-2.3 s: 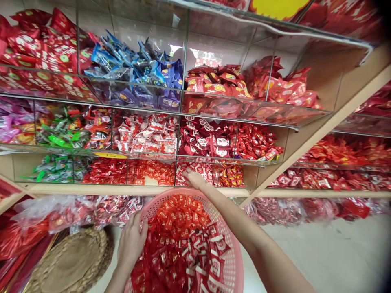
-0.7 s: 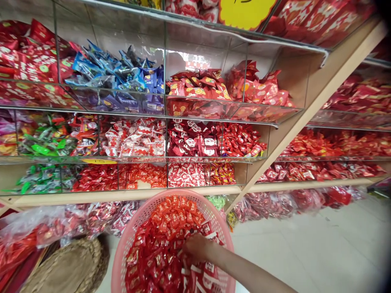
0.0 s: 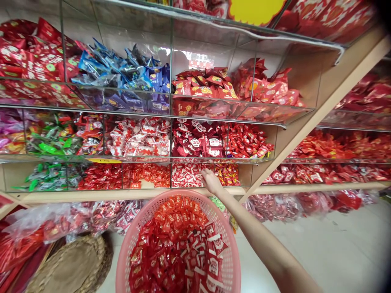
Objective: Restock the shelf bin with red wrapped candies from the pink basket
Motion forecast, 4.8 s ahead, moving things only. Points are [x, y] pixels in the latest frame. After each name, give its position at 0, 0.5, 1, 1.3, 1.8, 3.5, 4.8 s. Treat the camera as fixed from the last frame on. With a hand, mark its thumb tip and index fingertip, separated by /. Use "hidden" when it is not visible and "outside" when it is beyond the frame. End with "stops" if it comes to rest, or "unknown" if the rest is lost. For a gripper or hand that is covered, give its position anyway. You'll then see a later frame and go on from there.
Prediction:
pink plastic basket: [178, 256] [178, 253] [178, 253] [179, 253] [178, 254] [174, 248] [175, 247]
red and white wrapped candy: hidden hidden [197, 173] [188, 209] [182, 244] hidden hidden
right hand: [203, 177]/[199, 175] [196, 174]/[195, 169] [196, 172]/[195, 170] [189, 212]/[189, 210] [182, 249]/[184, 238] [198, 174]/[203, 177] [182, 184]/[185, 182]

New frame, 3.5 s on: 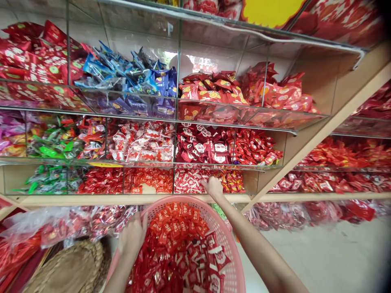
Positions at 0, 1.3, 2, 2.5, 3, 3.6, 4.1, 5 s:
red and white wrapped candy: hidden hidden [190, 191] [195, 234] [194, 229] hidden hidden hidden
right hand: [203, 180]/[207, 183] [185, 190]/[188, 188] [186, 193]/[191, 190] [196, 239]/[197, 237] [194, 236]/[196, 231] [183, 183]/[188, 183] [182, 186]/[185, 186] [198, 262]/[198, 254]

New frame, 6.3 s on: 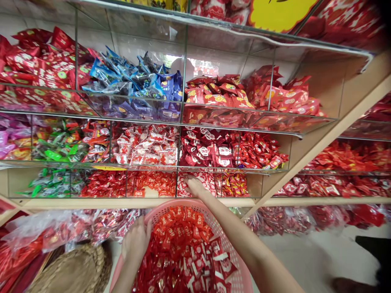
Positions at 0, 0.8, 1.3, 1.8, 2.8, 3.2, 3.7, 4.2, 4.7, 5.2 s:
pink plastic basket: [181, 265] [181, 269] [180, 265] [180, 260] [180, 265] [180, 266] [179, 261] stops
red and white wrapped candy: hidden hidden hidden hidden [196, 191] [189, 249] hidden hidden hidden hidden
red and white wrapped candy: hidden hidden hidden hidden hidden hidden hidden hidden [196, 181] [201, 191]
right hand: [187, 188]/[184, 184] [196, 263]/[195, 253] [195, 235]/[194, 229] [198, 184]/[195, 181] [195, 196]/[194, 192] [193, 255]/[191, 250] [195, 208]/[194, 207] [195, 178]/[200, 179] [193, 177]/[199, 179] [196, 194]/[200, 194]

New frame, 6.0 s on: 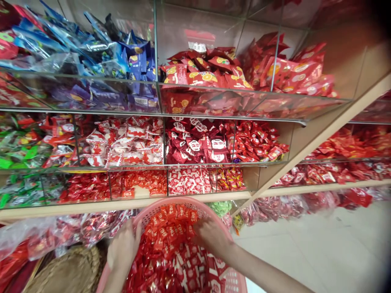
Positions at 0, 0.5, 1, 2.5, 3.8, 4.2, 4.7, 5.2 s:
red and white wrapped candy: hidden hidden [197, 177] [185, 242] [184, 234] [183, 258] hidden hidden
right hand: [194, 238]/[196, 232] [201, 183]/[198, 180] [198, 182]/[196, 180] [186, 253]/[185, 250] [184, 240]/[186, 235] [180, 272]/[181, 256] [187, 196]/[189, 192] [191, 185]/[190, 179]

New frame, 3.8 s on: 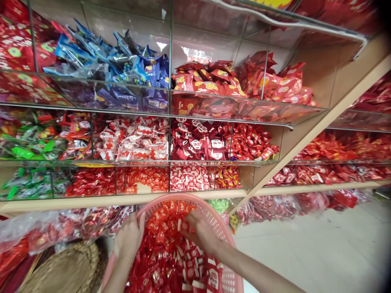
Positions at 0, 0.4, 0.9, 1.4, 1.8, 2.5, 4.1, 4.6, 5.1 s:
red and white wrapped candy: [184, 225] [183, 249] hidden hidden hidden hidden hidden hidden hidden
red and white wrapped candy: hidden hidden hidden hidden [194, 178] [183, 246] hidden hidden hidden
red and white wrapped candy: hidden hidden hidden hidden hidden hidden hidden [196, 188] [190, 234]
right hand: [184, 231]/[185, 227] [180, 261]/[181, 248] [187, 191]/[188, 188] [190, 182]/[190, 177] [193, 179]/[191, 178] [180, 246]/[185, 242] unknown

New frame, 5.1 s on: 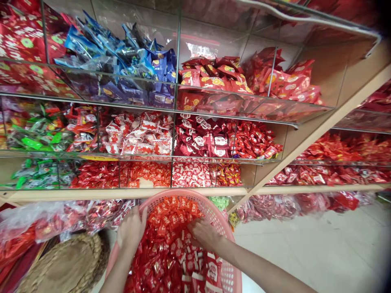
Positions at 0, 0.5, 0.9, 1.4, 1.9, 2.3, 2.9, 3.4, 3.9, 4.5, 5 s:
red and white wrapped candy: hidden hidden hidden [194, 178] [198, 230] [196, 230] hidden hidden hidden hidden hidden
right hand: [191, 241]/[191, 232] [188, 201]/[191, 202] [187, 181]/[190, 178] [190, 181]/[193, 179] [197, 237]/[197, 233] [197, 230]/[195, 231] [204, 180]/[199, 180] [203, 180]/[199, 177] [193, 232]/[191, 233] [200, 223]/[194, 229] [213, 177]/[207, 175]

